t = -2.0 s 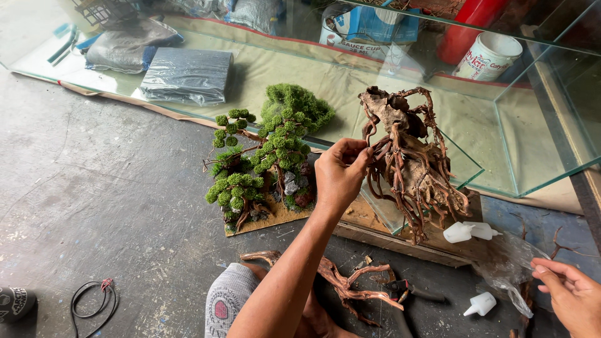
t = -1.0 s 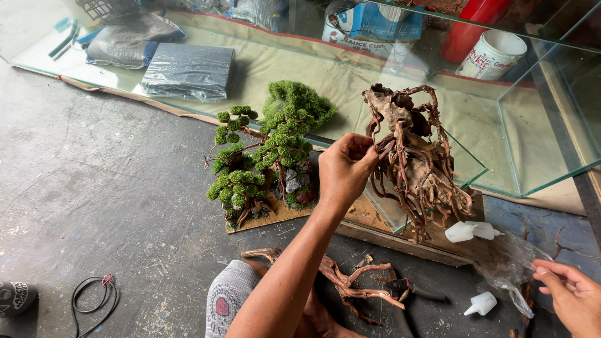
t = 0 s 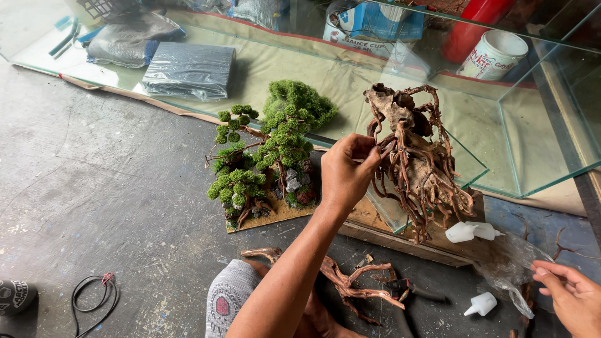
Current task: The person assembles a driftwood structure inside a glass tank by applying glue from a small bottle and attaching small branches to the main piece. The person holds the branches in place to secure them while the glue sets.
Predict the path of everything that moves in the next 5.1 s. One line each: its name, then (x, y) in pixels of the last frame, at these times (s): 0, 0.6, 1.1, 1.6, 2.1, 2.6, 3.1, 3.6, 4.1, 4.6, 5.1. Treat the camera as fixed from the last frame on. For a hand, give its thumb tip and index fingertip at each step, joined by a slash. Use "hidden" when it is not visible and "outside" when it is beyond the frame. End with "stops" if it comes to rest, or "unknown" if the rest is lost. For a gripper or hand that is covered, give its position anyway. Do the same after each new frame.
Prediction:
thin curved twig: (376, 134) (378, 134) (379, 133) (378, 135) (379, 136) (379, 135) (382, 135) (368, 135) (359, 135) (353, 128) (350, 121)
left hand: (375, 152)/(375, 149) (380, 151)/(376, 148) (381, 151)/(377, 137) (379, 152)/(378, 137) (380, 151)/(378, 138) (381, 151)/(378, 139) (386, 148)/(383, 140) (367, 144)/(368, 146) (354, 143)/(357, 145) (349, 136)/(353, 136) (346, 129)/(349, 129)

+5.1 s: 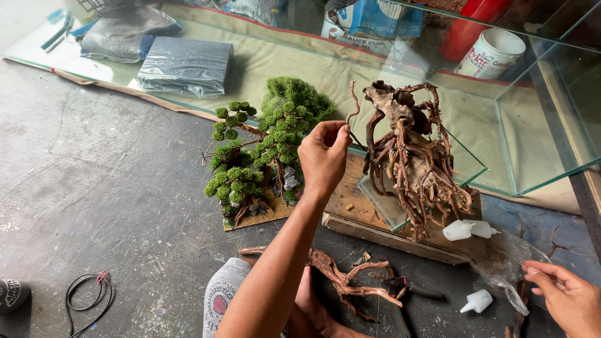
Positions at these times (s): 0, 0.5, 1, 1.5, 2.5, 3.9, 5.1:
thin curved twig: (349, 118) (356, 117) (357, 118) (357, 118) (339, 115) (337, 115) (370, 147)
left hand: (346, 126)/(348, 127) (352, 126)/(355, 126) (355, 126)/(356, 126) (355, 128)/(356, 127) (338, 108)/(338, 104) (333, 117)/(336, 108) (365, 153)/(366, 150)
right hand: (531, 270)/(527, 261) (532, 269)/(526, 265) (532, 270)/(525, 267) (531, 272)/(524, 267) (528, 273)/(522, 269) (526, 274)/(519, 270) (524, 274)/(517, 269)

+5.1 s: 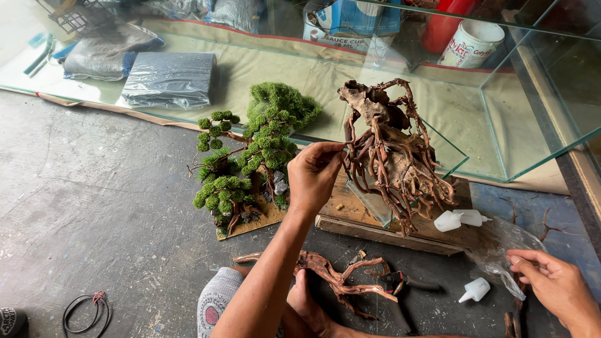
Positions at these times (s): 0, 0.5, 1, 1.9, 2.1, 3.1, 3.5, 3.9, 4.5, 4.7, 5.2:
thin curved twig: (347, 146) (348, 144) (348, 143) (346, 139) (347, 139) (340, 138) (338, 136) stops
left hand: (342, 153)/(343, 150) (343, 149)/(345, 145) (344, 144)/(344, 141) (341, 138)/(342, 144) (342, 137)/(342, 144) (338, 150)/(338, 148) (337, 147)/(338, 147) (339, 147)/(338, 143) (332, 142)/(333, 141) stops

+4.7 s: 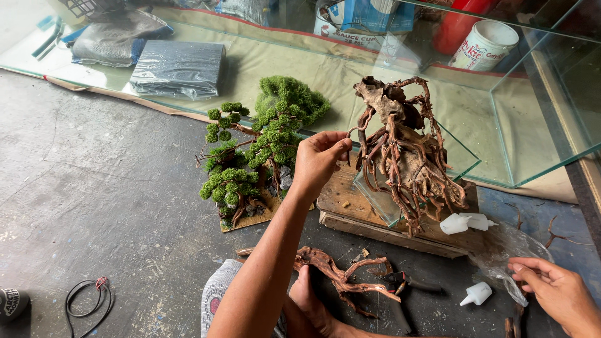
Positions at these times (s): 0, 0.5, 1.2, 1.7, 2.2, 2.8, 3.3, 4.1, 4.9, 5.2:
thin curved twig: (349, 132) (348, 134) (350, 134) (349, 138) (351, 143) (353, 146) (351, 144) (352, 144) (359, 148) (359, 145)
left hand: (350, 139)/(351, 139) (348, 141)/(348, 141) (352, 141)/(350, 142) (354, 156)/(350, 148) (355, 164)/(355, 163) (355, 169)/(354, 164) (354, 169)/(354, 165) (355, 168)/(354, 165) stops

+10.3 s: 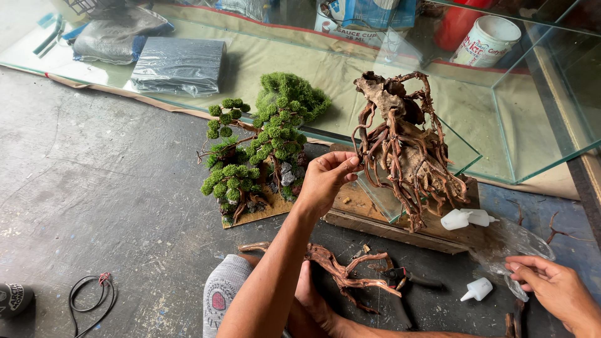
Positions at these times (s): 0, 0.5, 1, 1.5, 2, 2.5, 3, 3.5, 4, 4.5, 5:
small white glue bottle: (454, 220) (454, 220) (454, 220) (454, 220) (454, 220) (456, 218) (477, 218) (412, 210) (384, 190) (379, 183) (380, 181)
left hand: (358, 159)/(358, 159) (359, 160)/(358, 160) (357, 160)/(356, 158) (352, 158)/(353, 158) (330, 184)/(331, 187) (329, 198)/(327, 202) (322, 192)/(325, 198) (319, 191)/(321, 198) (318, 197)/(319, 199) stops
right hand: (515, 265)/(507, 261) (515, 265)/(506, 261) (514, 264)/(506, 261) (514, 265)/(506, 261) (510, 261)/(507, 255) (444, 224)/(470, 216) (469, 219)/(478, 219) (398, 229)/(414, 206) (377, 199)/(391, 189) (374, 193)/(386, 184) (375, 192)/(387, 183)

